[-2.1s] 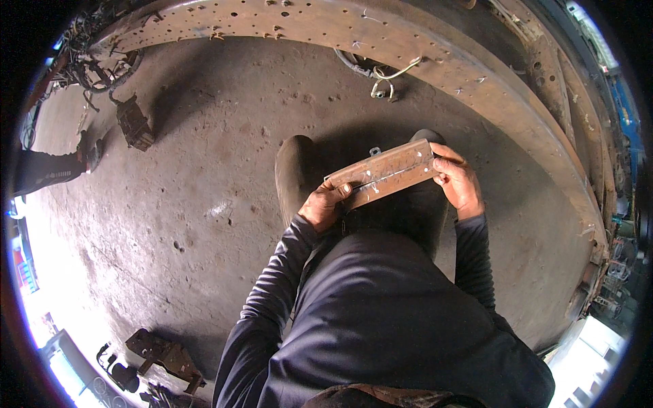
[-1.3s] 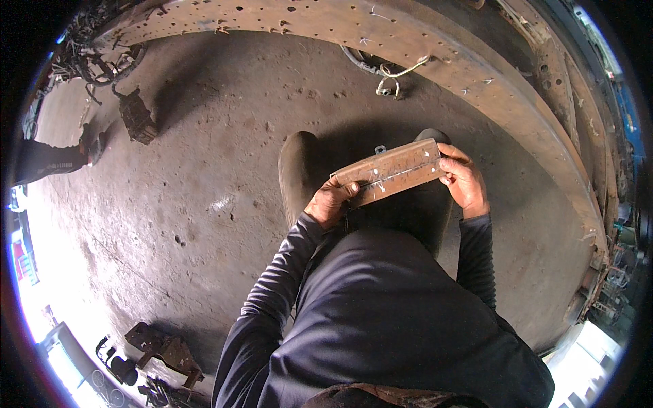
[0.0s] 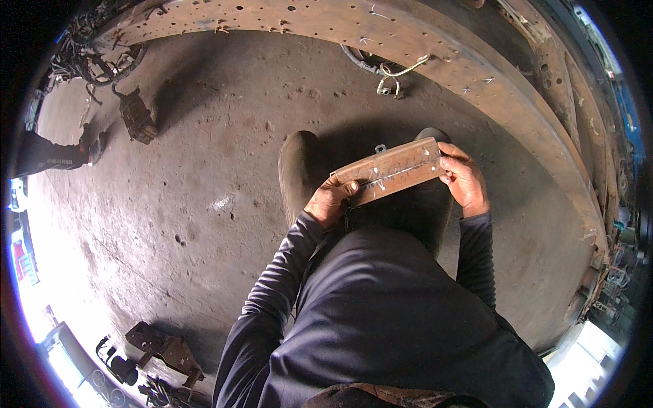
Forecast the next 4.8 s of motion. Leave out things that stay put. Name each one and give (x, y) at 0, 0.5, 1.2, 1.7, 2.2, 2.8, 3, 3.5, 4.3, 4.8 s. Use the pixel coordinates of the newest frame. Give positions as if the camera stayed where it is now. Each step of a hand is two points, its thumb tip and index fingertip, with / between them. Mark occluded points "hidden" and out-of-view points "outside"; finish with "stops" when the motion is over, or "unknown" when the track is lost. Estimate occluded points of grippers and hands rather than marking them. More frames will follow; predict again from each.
rusty metal bracket: (388, 172) (388, 172) (389, 169) (387, 171) (385, 171) (385, 171) (386, 171) (386, 171) (392, 149) (383, 136)
left hand: (357, 183)/(363, 172) (357, 182)/(362, 172) (356, 177)/(362, 171) (349, 176)/(355, 172) (347, 178)/(354, 173) (348, 177)/(355, 173) (349, 179)/(357, 173) (352, 176)/(359, 173) (364, 157)/(370, 157) (358, 141)/(363, 137)
right hand: (445, 159)/(441, 148) (445, 159)/(440, 148) (443, 158)/(436, 147) (439, 156)/(432, 149) (439, 156)/(431, 152) (437, 155)/(431, 151) (437, 156)/(432, 152) (437, 154)/(434, 153) (428, 123)/(427, 117) (426, 108)/(425, 107)

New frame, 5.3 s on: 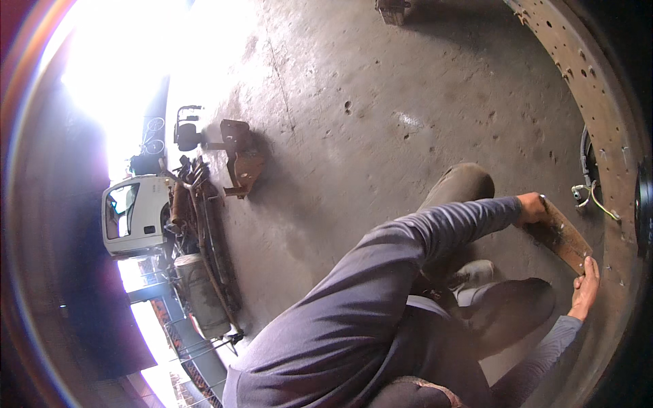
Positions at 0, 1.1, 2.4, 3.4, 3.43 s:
rusty metal bracket: (558, 236) (485, 275) (315, 310) (288, 305) (287, 315)
left hand: (538, 230)/(541, 218) (454, 249)/(459, 247) (266, 291)/(300, 292) (268, 313)/(272, 307) (266, 320)/(268, 317)
right hand: (589, 257)/(586, 255) (565, 293)/(557, 304) (503, 400)/(501, 387) outside/(523, 401) outside/(520, 401)

